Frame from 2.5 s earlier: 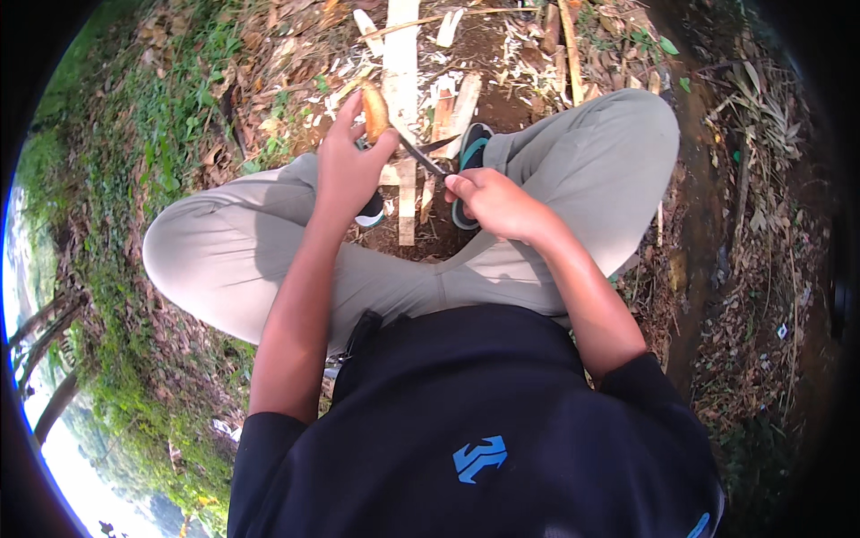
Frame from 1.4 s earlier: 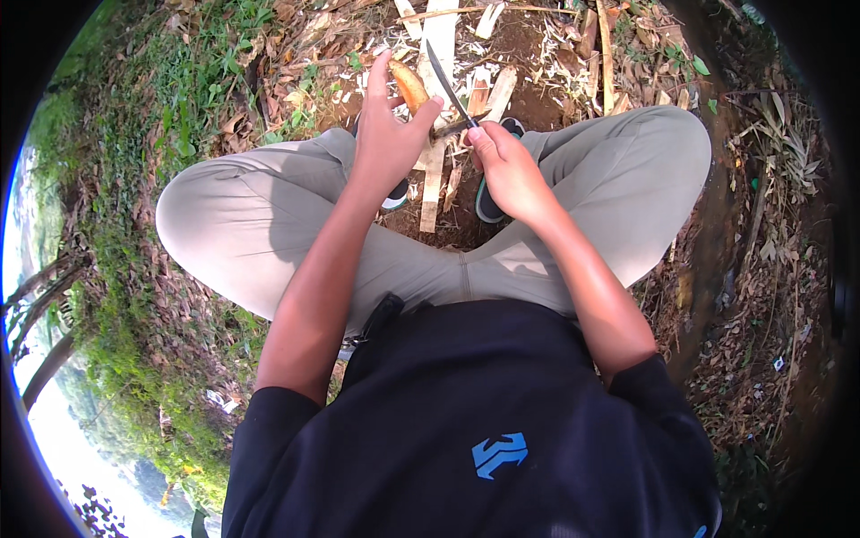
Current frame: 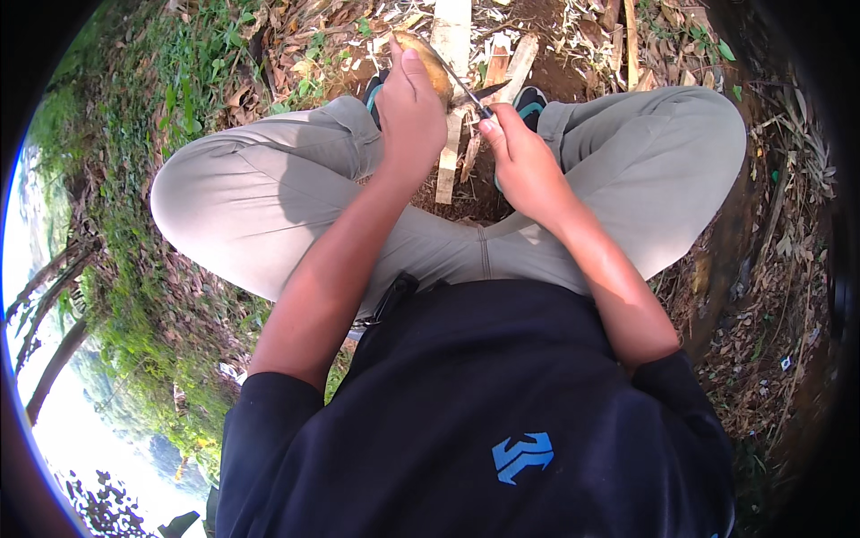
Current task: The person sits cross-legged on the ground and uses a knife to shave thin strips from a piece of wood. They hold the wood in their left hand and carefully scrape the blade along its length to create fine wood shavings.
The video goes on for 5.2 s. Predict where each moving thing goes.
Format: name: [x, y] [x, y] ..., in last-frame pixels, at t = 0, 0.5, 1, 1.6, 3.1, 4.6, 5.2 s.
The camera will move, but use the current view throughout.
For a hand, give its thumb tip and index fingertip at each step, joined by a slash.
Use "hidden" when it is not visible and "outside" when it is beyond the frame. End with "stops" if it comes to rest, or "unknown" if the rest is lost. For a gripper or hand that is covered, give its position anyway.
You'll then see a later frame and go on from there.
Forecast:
knife with dark blade: [464, 89] [461, 81] [451, 75] [450, 97] [415, 93] [404, 93] [434, 107]
tan piece of wood: [430, 70] [429, 63] [425, 62] [412, 74] [394, 84] [400, 84] [405, 81]
left hand: [412, 52]/[425, 74] [411, 50]/[396, 41] [406, 51]/[419, 66] [391, 60]/[387, 50] [354, 66]/[369, 62] [372, 53]/[373, 62] [378, 48]/[381, 56]
right hand: [486, 126]/[490, 121] [477, 112]/[499, 120] [463, 108]/[472, 118] [476, 129]/[491, 141] [429, 119]/[435, 134] [417, 114]/[422, 147] [442, 126]/[452, 154]

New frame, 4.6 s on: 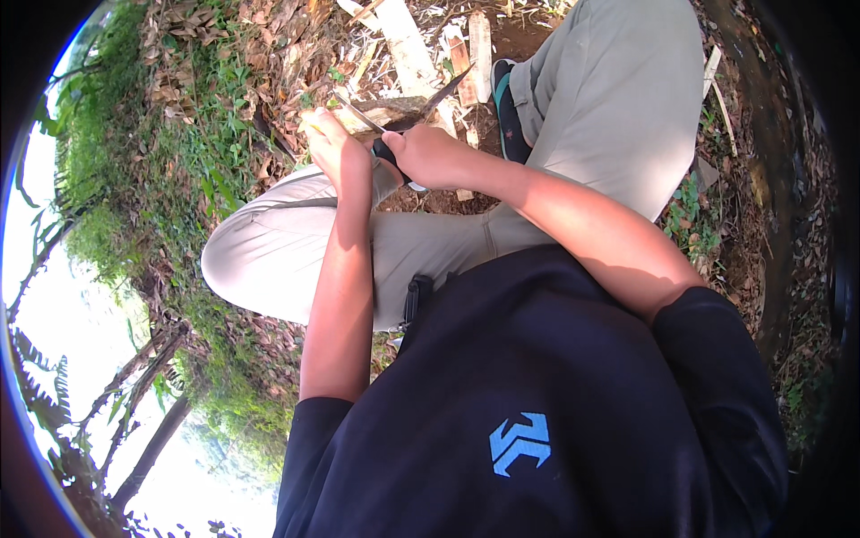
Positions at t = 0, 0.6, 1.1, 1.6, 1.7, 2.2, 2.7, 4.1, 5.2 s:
knife with dark blade: [370, 122] [393, 124] [380, 125] [373, 114] [395, 115] [388, 114] [398, 108] [386, 112] [399, 114]
left hand: [320, 107]/[333, 110] [324, 101]/[337, 102] [316, 111]/[335, 116] [324, 112]/[331, 113] [328, 104]/[335, 106] [322, 106]/[330, 110] [332, 103]/[340, 107] [333, 108]/[356, 122] [329, 118]/[346, 127]
right hand: [386, 136]/[409, 160] [404, 137]/[430, 156] [391, 140]/[420, 156] [394, 126]/[420, 154] [403, 138]/[430, 144] [403, 128]/[433, 154] [409, 137]/[427, 136] [415, 149]/[421, 138] [433, 148]/[435, 138]

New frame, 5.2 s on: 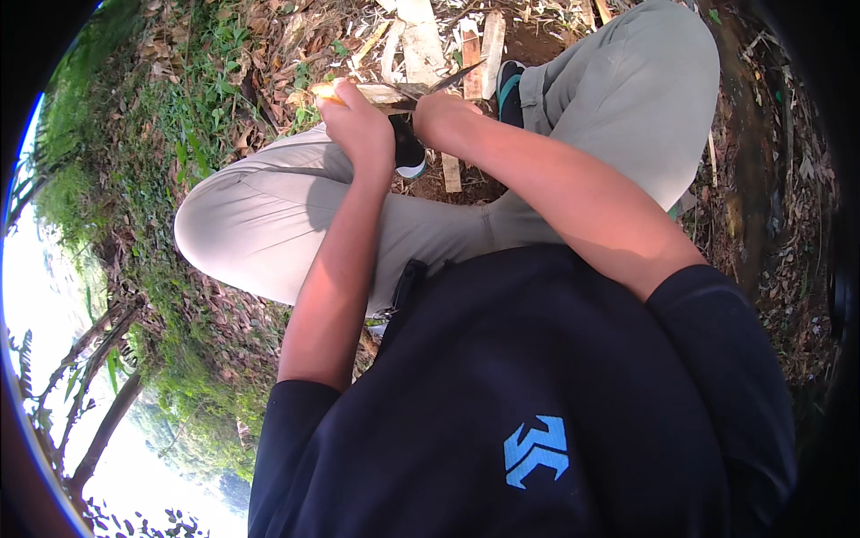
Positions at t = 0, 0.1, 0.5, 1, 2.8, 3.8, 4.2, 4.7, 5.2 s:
knife with dark blade: [404, 94] [410, 93] [411, 89] [417, 87] [414, 92] [417, 85] [426, 94] stops
tan piece of wood: [370, 94] [371, 92] [372, 87] [380, 82] [377, 88] stops
left hand: [338, 82]/[351, 96] [339, 80]/[350, 93] [335, 70]/[337, 72] [355, 63]/[352, 68] [380, 78]/[353, 82] [364, 83]/[352, 85] [382, 81]/[363, 78] [371, 82]/[352, 83] [368, 76]/[349, 75]
right hand: [434, 133]/[436, 124] [429, 126]/[438, 120] [422, 105]/[425, 141] [437, 125]/[448, 127] [436, 127]/[435, 125] [421, 102]/[423, 123] [449, 129]/[454, 128] [443, 120]/[450, 122] [437, 120]/[435, 135]

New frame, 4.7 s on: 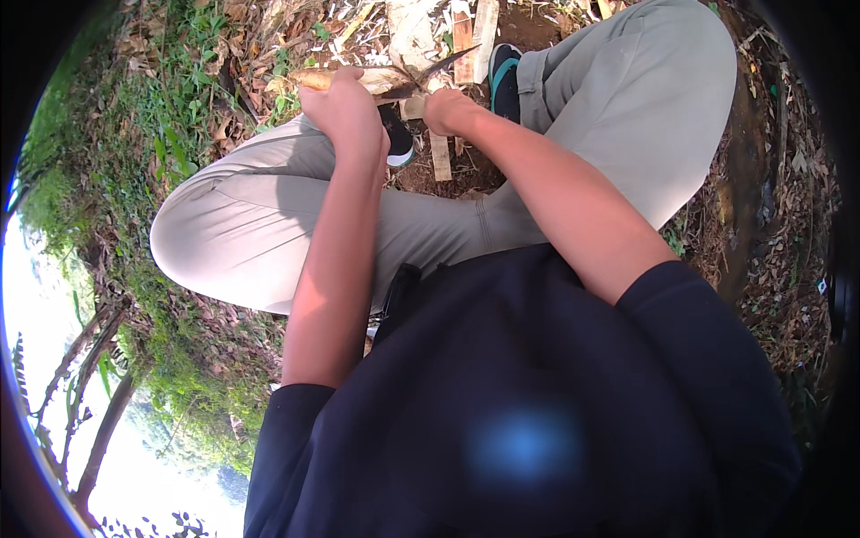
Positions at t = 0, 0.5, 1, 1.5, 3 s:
right hand: [431, 110]/[438, 111] [424, 110]/[423, 126] [436, 117]/[439, 115] [425, 103]/[444, 114] [429, 86]/[451, 93]

